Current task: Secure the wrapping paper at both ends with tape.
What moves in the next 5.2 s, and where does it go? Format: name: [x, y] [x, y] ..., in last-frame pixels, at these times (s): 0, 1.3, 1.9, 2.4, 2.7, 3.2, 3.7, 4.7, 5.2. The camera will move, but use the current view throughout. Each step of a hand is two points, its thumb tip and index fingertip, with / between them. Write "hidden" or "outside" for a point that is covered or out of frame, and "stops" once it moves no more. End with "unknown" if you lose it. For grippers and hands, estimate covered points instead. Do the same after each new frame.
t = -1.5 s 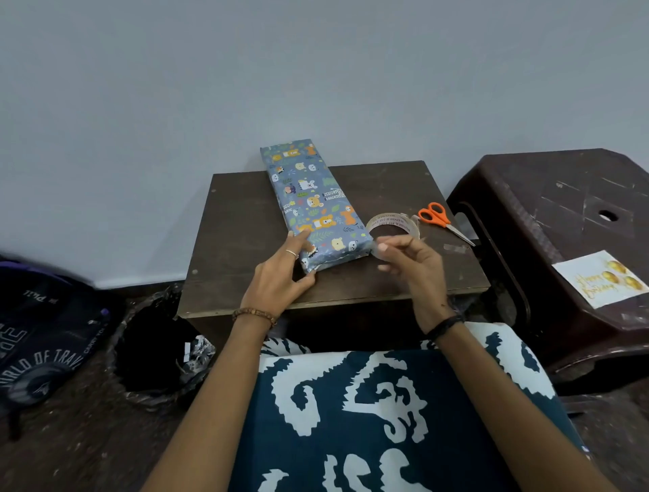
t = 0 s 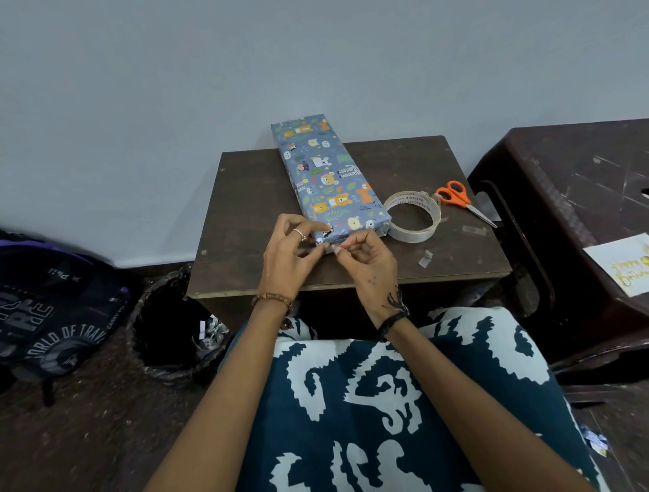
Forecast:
strip of clear tape: [334, 246] [325, 249] [327, 247] [327, 245] [330, 245] [332, 251] [333, 247] [324, 250] [319, 251]
left hand: [323, 244]/[326, 227] [319, 249]/[331, 231] [321, 249]/[331, 231] [321, 248]/[331, 231] [327, 255]/[331, 233] [333, 250]/[322, 229] [330, 247]/[323, 228] [308, 240]/[319, 233] [322, 253]/[306, 225]
right hand: [331, 248]/[343, 248] [325, 247]/[330, 246] [331, 245]/[330, 246] [333, 245]/[336, 245] [334, 243]/[339, 241] [334, 250]/[338, 252] [336, 244]/[339, 247] [338, 238]/[349, 230] [344, 244]/[334, 226]

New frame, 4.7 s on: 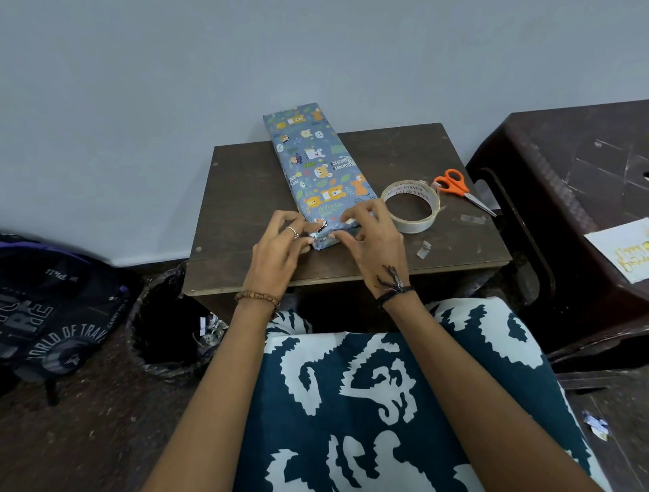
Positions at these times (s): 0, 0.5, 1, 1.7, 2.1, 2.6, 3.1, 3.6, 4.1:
gift box in blue animal-print paper: [320, 168] [321, 170] [321, 171] [322, 171] [317, 172] [316, 172] [316, 172] [309, 169] [304, 155]
strip of clear tape: [320, 243] [315, 244] [319, 250] [324, 255] [310, 256] [311, 257] [301, 254] [290, 252] [223, 157]
left hand: [304, 234]/[314, 226] [318, 246]/[301, 218] [316, 256]/[310, 225] [316, 273]/[331, 236] [306, 266]/[322, 236] [301, 263]/[311, 245] [300, 263]/[321, 240] [270, 257]/[290, 232] [231, 180]/[215, 161]
right hand: [334, 231]/[345, 222] [340, 236]/[329, 219] [336, 243]/[321, 219] [346, 240]/[325, 216] [338, 252]/[342, 231] [331, 252]/[336, 239] [321, 244]/[324, 242] [305, 233]/[307, 233] [302, 181]/[303, 190]

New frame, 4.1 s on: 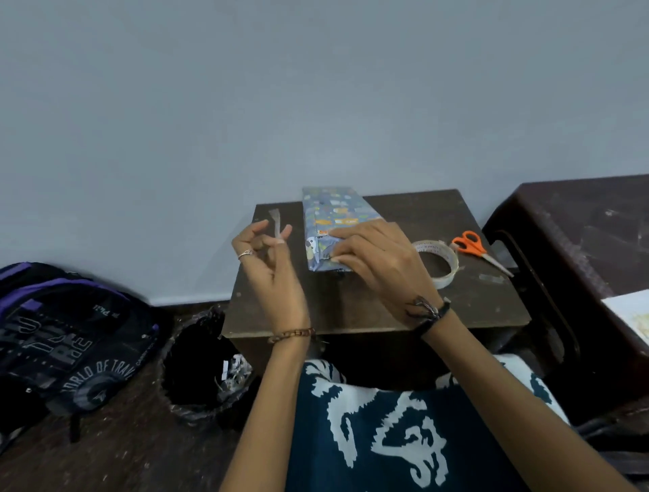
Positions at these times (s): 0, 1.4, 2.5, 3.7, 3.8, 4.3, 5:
gift box in blue animal-print paper: [340, 221] [326, 242] [303, 244] [310, 241] [310, 243] [314, 245] [320, 247]
strip of clear tape: [275, 221] [217, 46] [245, 108] [263, 108] [267, 118] [276, 118] [278, 118]
left hand: [278, 239]/[269, 225] [224, 83]/[191, 41] [246, 113]/[250, 44] [252, 105]/[275, 56] [255, 116]/[281, 73] [268, 111]/[292, 69] [272, 121]/[286, 63]
right hand: [338, 242]/[337, 249] [267, 130]/[260, 84] [260, 129]/[259, 53] [280, 117]/[279, 62] [282, 114]/[282, 58] [272, 111]/[284, 66] [277, 109]/[285, 66]

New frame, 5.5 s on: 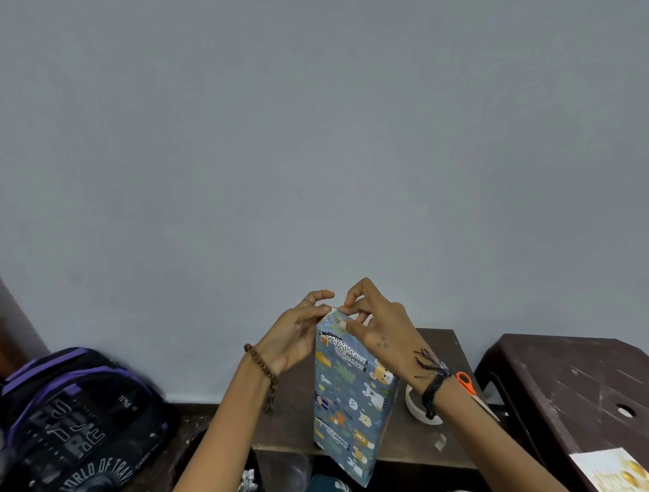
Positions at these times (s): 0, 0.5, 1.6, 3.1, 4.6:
gift box in blue animal-print paper: [353, 398] [356, 397] [366, 402] [369, 344] [362, 384]
roll of clear tape: [422, 406] [422, 406] [422, 406] hidden [459, 360]
left hand: [334, 314]/[336, 298] [330, 305]/[341, 298] [379, 350]/[357, 304] [377, 371]/[352, 362] [362, 391]/[352, 360]
right hand: [339, 317]/[347, 307] [361, 315]/[336, 319] [401, 293]/[400, 283] [413, 379]/[430, 375] [456, 389]/[452, 381]

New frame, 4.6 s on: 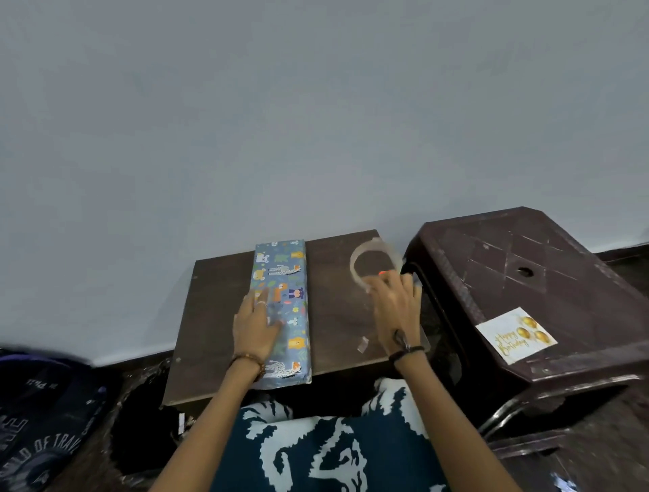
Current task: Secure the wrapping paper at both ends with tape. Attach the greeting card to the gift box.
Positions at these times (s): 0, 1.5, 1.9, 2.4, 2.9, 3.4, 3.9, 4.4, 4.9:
gift box in blue animal-print paper: [281, 310] [277, 313] [274, 305] [273, 268] [288, 305] [275, 311] [270, 316] stops
roll of clear tape: [375, 264] [456, 239] stops
white birthday card with gold balloons: [516, 335] [516, 335] [516, 335] [516, 335] [516, 335] [516, 335] [516, 335] [524, 335] [436, 318]
left hand: [280, 317]/[266, 288] [303, 325]/[264, 278] [279, 330]/[265, 268] [289, 265]/[257, 260] [278, 300]/[279, 307] [291, 314]/[264, 334] [345, 300]/[306, 291] [413, 340]/[398, 323] [418, 336]/[403, 314]
right hand: [375, 293]/[369, 287] [314, 304]/[313, 293] [334, 289]/[343, 275] [293, 321]/[310, 281] [342, 295]/[361, 281] [342, 299]/[359, 281] [382, 289]/[381, 275] [463, 339]/[494, 314] [455, 333]/[464, 288]

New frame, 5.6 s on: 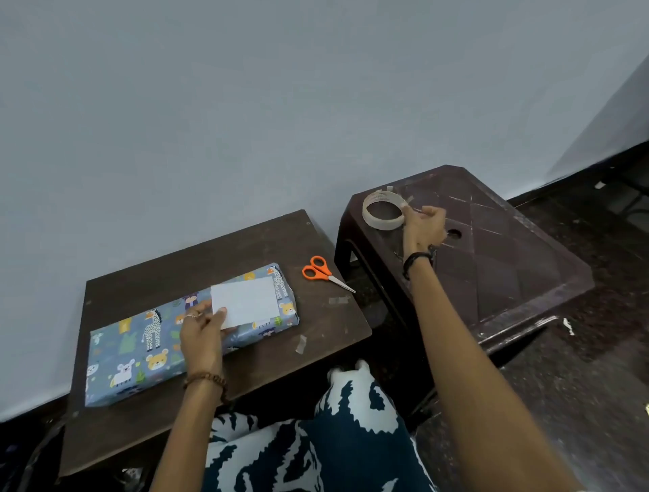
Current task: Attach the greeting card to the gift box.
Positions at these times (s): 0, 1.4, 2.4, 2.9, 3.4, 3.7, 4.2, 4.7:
white birthday card with gold balloons: [245, 302] [219, 293] [187, 276] [198, 277] [196, 277] [192, 282] [197, 282] [184, 288]
strip of clear tape: [409, 202] [245, 274] [198, 285] [211, 278] [209, 279] hidden hidden hidden
left hand: [220, 309]/[213, 302] [206, 299]/[199, 296] [200, 293]/[192, 289] [204, 294]/[200, 287] [199, 292]/[200, 286] [203, 284]/[189, 256] [199, 285]/[192, 279] [191, 290]/[187, 273]
right hand: [403, 204]/[419, 210] [246, 274]/[251, 242] [195, 287]/[199, 254] [207, 276]/[221, 248] [204, 274]/[219, 246] [198, 282]/[213, 250] [207, 289]/[221, 253] [205, 285]/[207, 260]

